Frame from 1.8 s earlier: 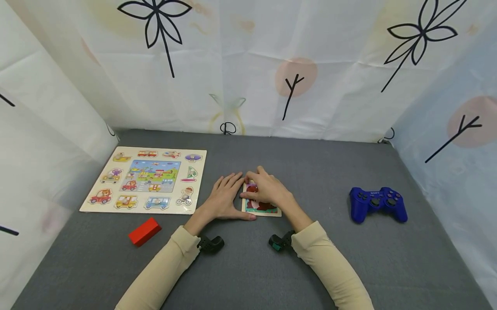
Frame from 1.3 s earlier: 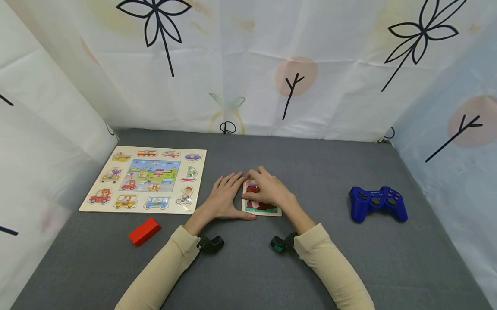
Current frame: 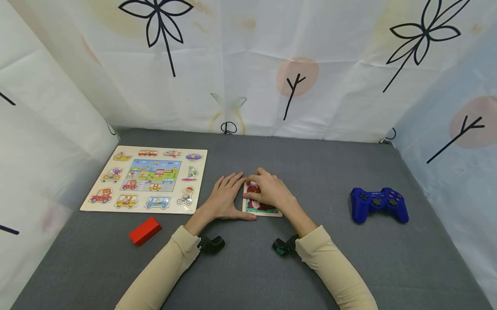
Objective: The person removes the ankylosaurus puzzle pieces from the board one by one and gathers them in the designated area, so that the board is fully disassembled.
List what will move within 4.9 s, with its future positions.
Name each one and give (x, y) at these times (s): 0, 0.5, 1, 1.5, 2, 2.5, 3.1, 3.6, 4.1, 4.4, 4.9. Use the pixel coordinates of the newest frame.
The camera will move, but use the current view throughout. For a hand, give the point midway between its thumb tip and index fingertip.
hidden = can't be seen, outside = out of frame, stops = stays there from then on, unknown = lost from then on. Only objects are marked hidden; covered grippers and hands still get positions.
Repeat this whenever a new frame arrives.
right hand: (243, 191) (244, 191) (244, 191) (245, 190) (244, 187) (245, 190) (246, 190) (245, 188) (248, 188) (248, 186) (253, 183)

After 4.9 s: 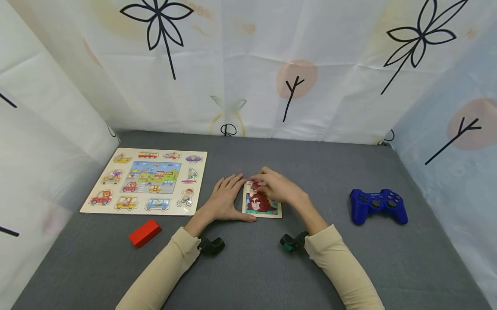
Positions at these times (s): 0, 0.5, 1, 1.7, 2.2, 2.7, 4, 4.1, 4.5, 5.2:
purple and red corner puzzle piece: (256, 186) (272, 175) (283, 176) stops
right hand: (252, 184) (270, 174) (282, 176) (281, 176) (281, 177) (280, 171) (250, 191) stops

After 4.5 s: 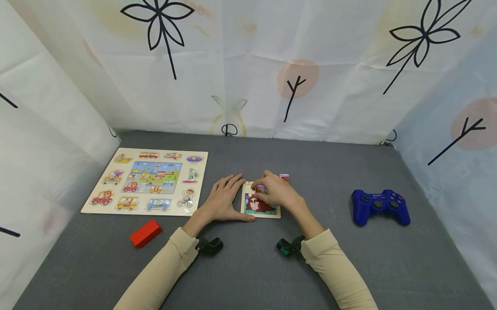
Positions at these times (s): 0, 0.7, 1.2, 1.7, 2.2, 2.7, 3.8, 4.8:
purple and red edge puzzle piece: (261, 189) (261, 188) (263, 187) (263, 187) (262, 186) (280, 177) (298, 178) (298, 179)
right hand: (251, 193) (253, 193) (255, 191) (256, 188) (254, 187) (274, 179) (293, 178) (285, 175)

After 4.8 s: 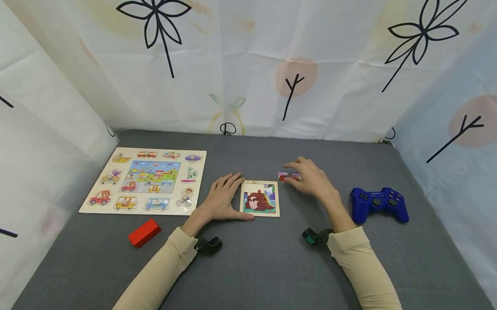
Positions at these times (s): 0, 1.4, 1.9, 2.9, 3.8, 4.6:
purple, white and green corner puzzle piece: (270, 189) (270, 191) (270, 191) (269, 188) (268, 187) (306, 177)
right hand: (284, 174) (264, 195) (263, 195) (263, 190) (263, 188) (301, 177)

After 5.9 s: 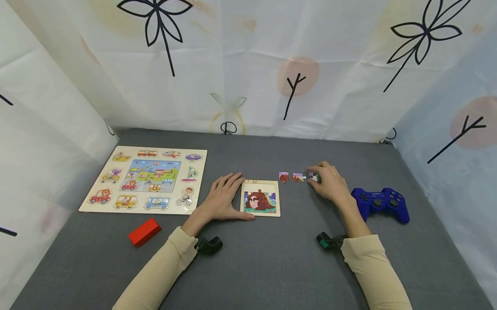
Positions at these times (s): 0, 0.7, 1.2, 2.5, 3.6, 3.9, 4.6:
dinosaur face puzzle piece: (250, 197) (250, 197) (250, 197) (251, 195) (249, 195) (253, 190) (285, 182)
right hand: (307, 176) (268, 176) (244, 187) (243, 199) (244, 198) (248, 192) (280, 184)

